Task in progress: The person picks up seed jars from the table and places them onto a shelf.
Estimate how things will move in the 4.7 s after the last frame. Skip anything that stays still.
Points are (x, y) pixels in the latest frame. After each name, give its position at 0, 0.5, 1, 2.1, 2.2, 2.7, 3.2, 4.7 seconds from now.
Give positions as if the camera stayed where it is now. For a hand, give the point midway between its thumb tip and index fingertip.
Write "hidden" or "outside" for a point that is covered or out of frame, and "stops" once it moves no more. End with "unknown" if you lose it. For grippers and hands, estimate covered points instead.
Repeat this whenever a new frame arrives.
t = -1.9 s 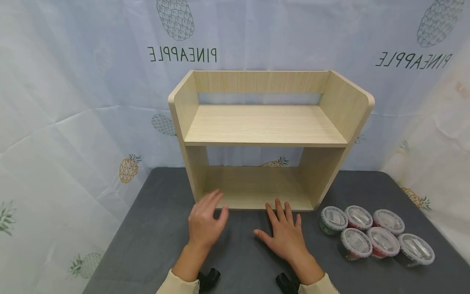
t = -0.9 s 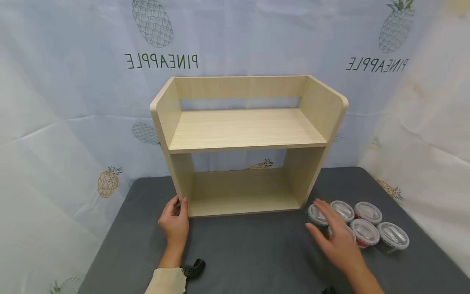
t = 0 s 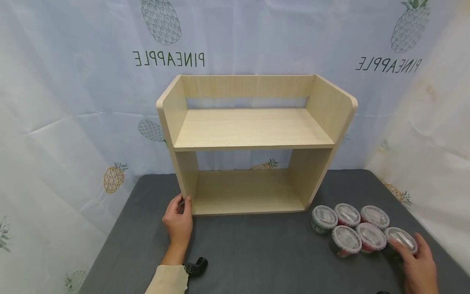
seed jar with dark seeds and green label: (399, 243) (400, 243) (402, 244) (334, 141) (322, 131) (304, 116) stops
right hand: (412, 237) (407, 237) (412, 238) (339, 130) (325, 118) (309, 97) (308, 96) (314, 96)

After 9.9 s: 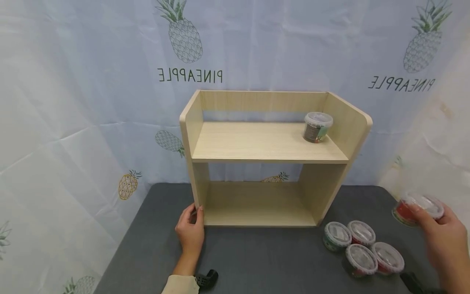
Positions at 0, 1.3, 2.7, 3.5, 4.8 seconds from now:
seed jar with orange-red label: (417, 210) (275, 133) (261, 127) stops
right hand: (421, 201) (272, 123) (258, 118) (280, 120) unknown

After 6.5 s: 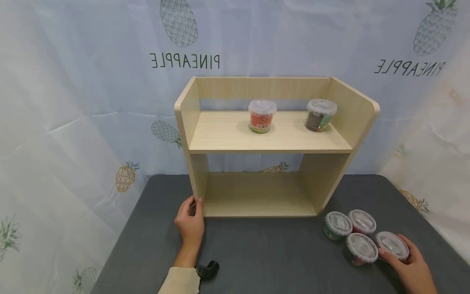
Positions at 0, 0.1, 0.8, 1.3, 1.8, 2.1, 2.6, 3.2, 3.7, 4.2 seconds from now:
seed jar with red and green label: (391, 248) (391, 248) (396, 250) (412, 238) (350, 183) (289, 154) (219, 121) (209, 118) stops
right hand: (397, 243) (396, 243) (398, 241) (419, 229) (349, 175) (286, 146) (215, 111) (203, 106) (201, 109) (201, 110)

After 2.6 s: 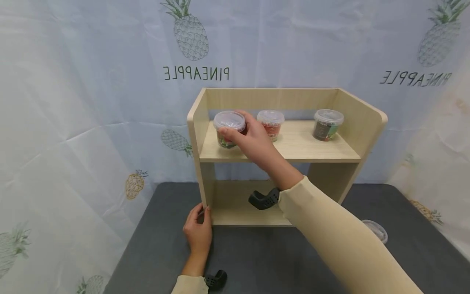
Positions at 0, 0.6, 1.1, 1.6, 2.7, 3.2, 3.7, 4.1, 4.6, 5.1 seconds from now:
seed jar with red and green label: (229, 129) (219, 127) stops
right hand: (225, 119) (213, 115) (211, 118) (211, 119) (240, 148) (357, 211) (395, 249) (381, 254) (377, 256) (376, 256)

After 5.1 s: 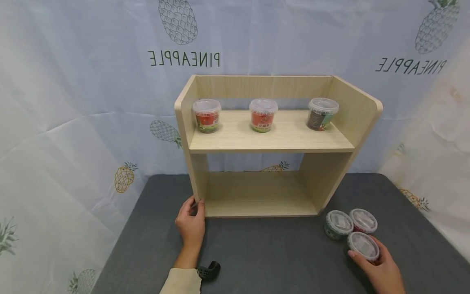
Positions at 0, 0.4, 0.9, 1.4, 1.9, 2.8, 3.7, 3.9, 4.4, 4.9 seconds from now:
seed jar with dark seeds and red label: (362, 248) (363, 249) (367, 248) (337, 225) (299, 193) (299, 187) stops
right hand: (366, 245) (368, 244) (373, 241) (339, 222) (301, 191) (300, 185) (299, 186) (299, 186) (306, 203) (342, 209)

